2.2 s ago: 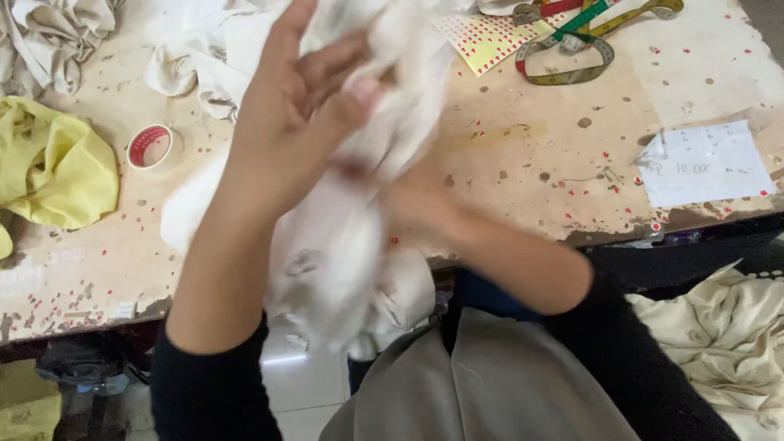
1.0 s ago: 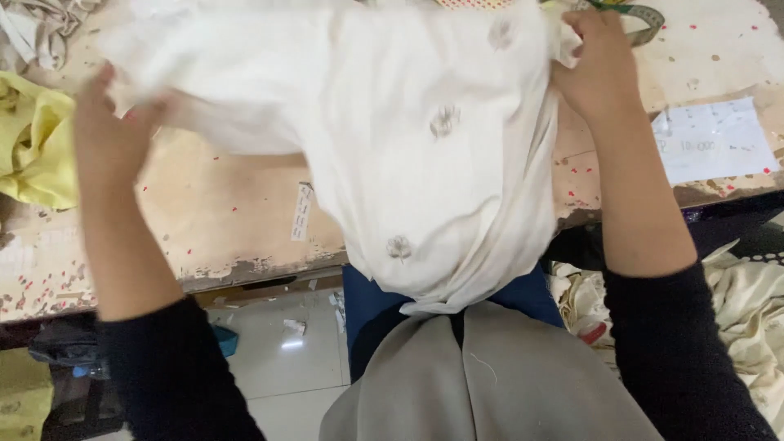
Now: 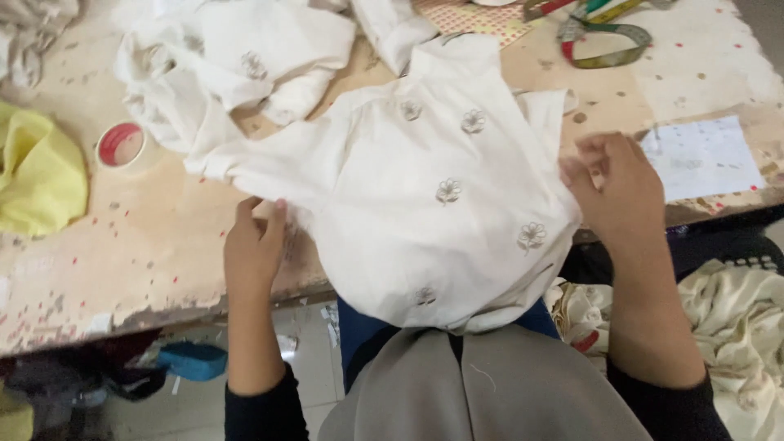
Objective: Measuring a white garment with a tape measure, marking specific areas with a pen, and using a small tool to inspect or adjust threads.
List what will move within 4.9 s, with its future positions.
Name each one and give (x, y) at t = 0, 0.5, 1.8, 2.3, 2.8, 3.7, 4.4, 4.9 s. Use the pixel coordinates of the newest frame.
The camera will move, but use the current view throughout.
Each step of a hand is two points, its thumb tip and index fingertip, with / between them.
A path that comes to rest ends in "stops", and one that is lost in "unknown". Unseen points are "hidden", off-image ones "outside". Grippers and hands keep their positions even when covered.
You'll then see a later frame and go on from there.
white embroidered blouse: (435, 196) (436, 194) (427, 196) (429, 193) (415, 185) (408, 194) (417, 190) (430, 202)
multicolored tape measure: (597, 27) (597, 27) (690, 45) (691, 66) (511, 131) (496, 148) (498, 161) (469, 180)
left hand: (286, 193)/(265, 194) (321, 209)/(303, 200) (303, 214)/(287, 199) (302, 220)/(300, 220) (283, 222)/(289, 211) (285, 230)/(284, 209) (293, 227)/(288, 217) (307, 223)/(302, 220)
right hand: (554, 161)/(569, 143) (478, 179)/(492, 123) (599, 30)/(621, 35) (597, 66)/(622, 60) (348, 212)/(351, 218) (347, 203)/(339, 195) (326, 218)/(326, 214) (534, 169)/(538, 153)

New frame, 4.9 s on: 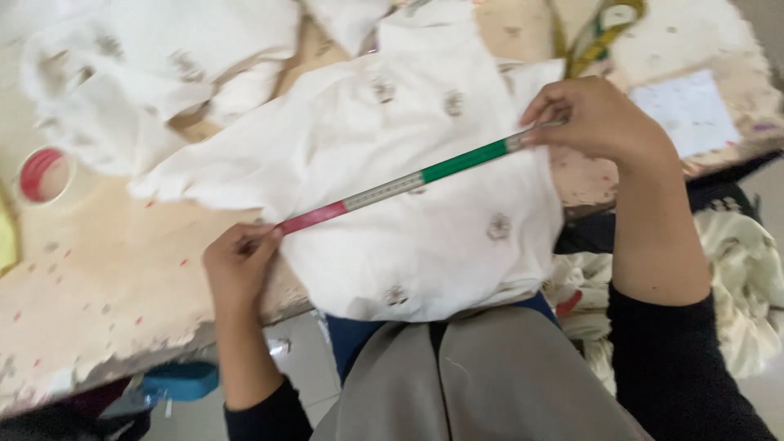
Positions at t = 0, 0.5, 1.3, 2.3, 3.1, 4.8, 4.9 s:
white embroidered blouse: (410, 190) (403, 187) (409, 187) (411, 187) (411, 182) (327, 183) (328, 184)
multicolored tape measure: (453, 164) (447, 169) (449, 171) (447, 168) (453, 104) outside outside
left hand: (279, 232)/(273, 229) (281, 233)/(275, 232) (280, 234)/(272, 234) (279, 234)/(273, 233) (281, 214)/(274, 212) (288, 164)/(308, 146) (298, 163)/(311, 142)
right hand: (521, 144)/(522, 126) (564, 128)/(577, 118) (516, 128)/(526, 125) (539, 126)/(542, 124) (540, 96)/(544, 91) unknown

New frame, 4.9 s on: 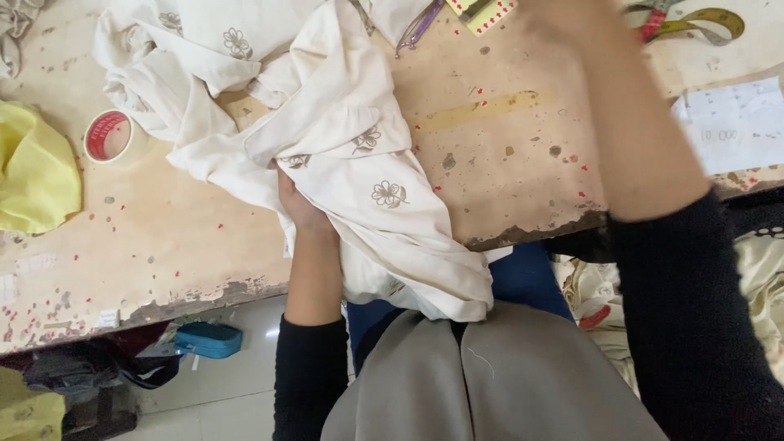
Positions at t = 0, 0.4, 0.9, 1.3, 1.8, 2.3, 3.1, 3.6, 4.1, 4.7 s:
white embroidered blouse: (358, 165) (399, 192) (427, 187) stops
roll of masking tape: (111, 137) (111, 137) (111, 137) (103, 146) (367, 106) (416, 139) (417, 142) (389, 121) (362, 107) (174, 170)
strip of masking tape: hidden hidden hidden hidden hidden hidden hidden hidden (401, 113) (557, 41)
left hand: (330, 142)/(345, 123) (367, 166)/(363, 135) (137, 180)/(114, 157) (124, 177)/(109, 151) (337, 117)/(348, 132) (389, 150)/(422, 150) (396, 160)/(421, 158) (401, 140)/(391, 154) (381, 129)/(375, 149) (177, 162)/(199, 168)
right hand: (481, 42)/(481, 25) (434, 174)/(417, 136) (497, 162)/(502, 123) (498, 137)/(490, 110) (394, 90)/(378, 26) (430, 89)/(435, 129) (428, 91)/(429, 121) (396, 91)/(409, 94) (406, 89)/(421, 94) outside/(603, 10)

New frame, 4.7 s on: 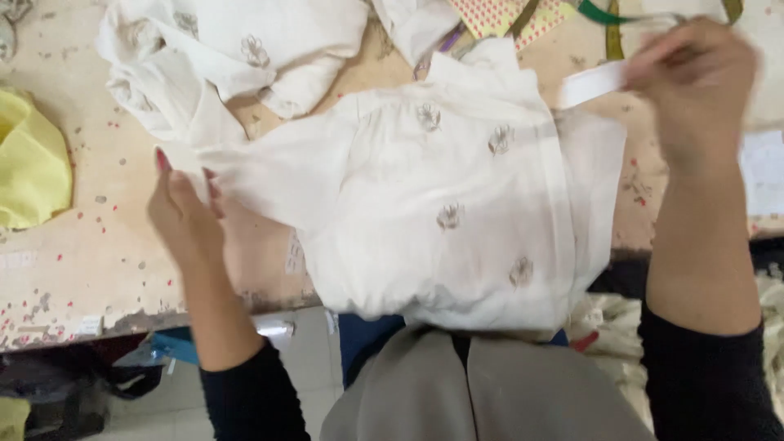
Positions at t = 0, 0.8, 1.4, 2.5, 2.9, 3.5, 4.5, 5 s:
roll of masking tape: (184, 174) (163, 206) stops
purple pen with charm: (450, 40) (450, 40) (450, 40) (449, 38) (464, 3) (583, 178) (535, 196) (533, 192)
strip of masking tape: (594, 83) (513, 175) (479, 200) hidden hidden (471, 218) stops
left hand: (190, 167)/(210, 174) (390, 247)/(363, 189) (501, 313)/(489, 235) (374, 233)/(353, 201) (370, 233)/(352, 202) (412, 228)/(408, 200) (472, 241)/(473, 196) (473, 243)/(474, 195)
right hand: (630, 44)/(644, 58) (524, 158)/(525, 159) (467, 205)/(475, 181) (459, 38)/(452, 38) (476, 18)/(478, 2) (550, 156)/(547, 160) (476, 214)/(493, 214) (476, 209)/(494, 211)

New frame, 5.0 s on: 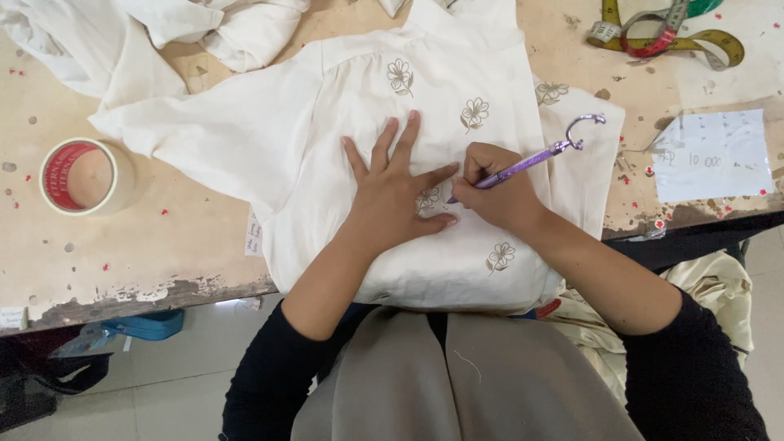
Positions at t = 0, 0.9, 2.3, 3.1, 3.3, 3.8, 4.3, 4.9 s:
purple pen with charm: (517, 168) (529, 155) (526, 155) stops

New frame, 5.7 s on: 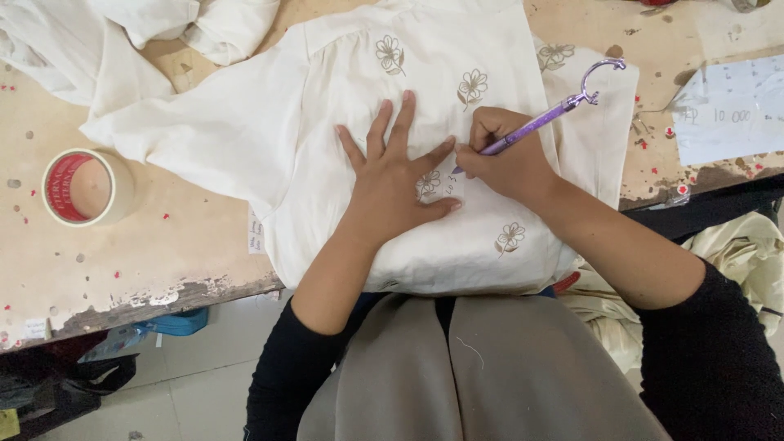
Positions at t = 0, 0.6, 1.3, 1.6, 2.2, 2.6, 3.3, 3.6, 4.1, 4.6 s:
white embroidered blouse: (425, 159) (425, 161) (427, 163) (433, 167) (436, 173) (427, 180) (452, 292) (394, 239) (486, 69) (454, 167)
purple pen with charm: (529, 127) (532, 123) (546, 119) (609, 85) outside outside stops
left hand: (458, 206)/(451, 147) (459, 207)/(452, 146) (459, 209)/(452, 148) (464, 208)/(456, 138) (428, 167)/(439, 151) (347, 186)/(252, 124) (413, 310)/(427, 265) (325, 231)/(368, 223) (440, 283)/(337, 130) (389, 180)/(343, 89)
right hand: (460, 151)/(480, 156) (467, 143)/(486, 150) (477, 131)/(493, 141) (556, 74)/(557, 95) outside (520, 112)/(572, 74) (453, 171)/(454, 13) (457, 221)/(447, 160) (573, 59)/(566, 42) outside

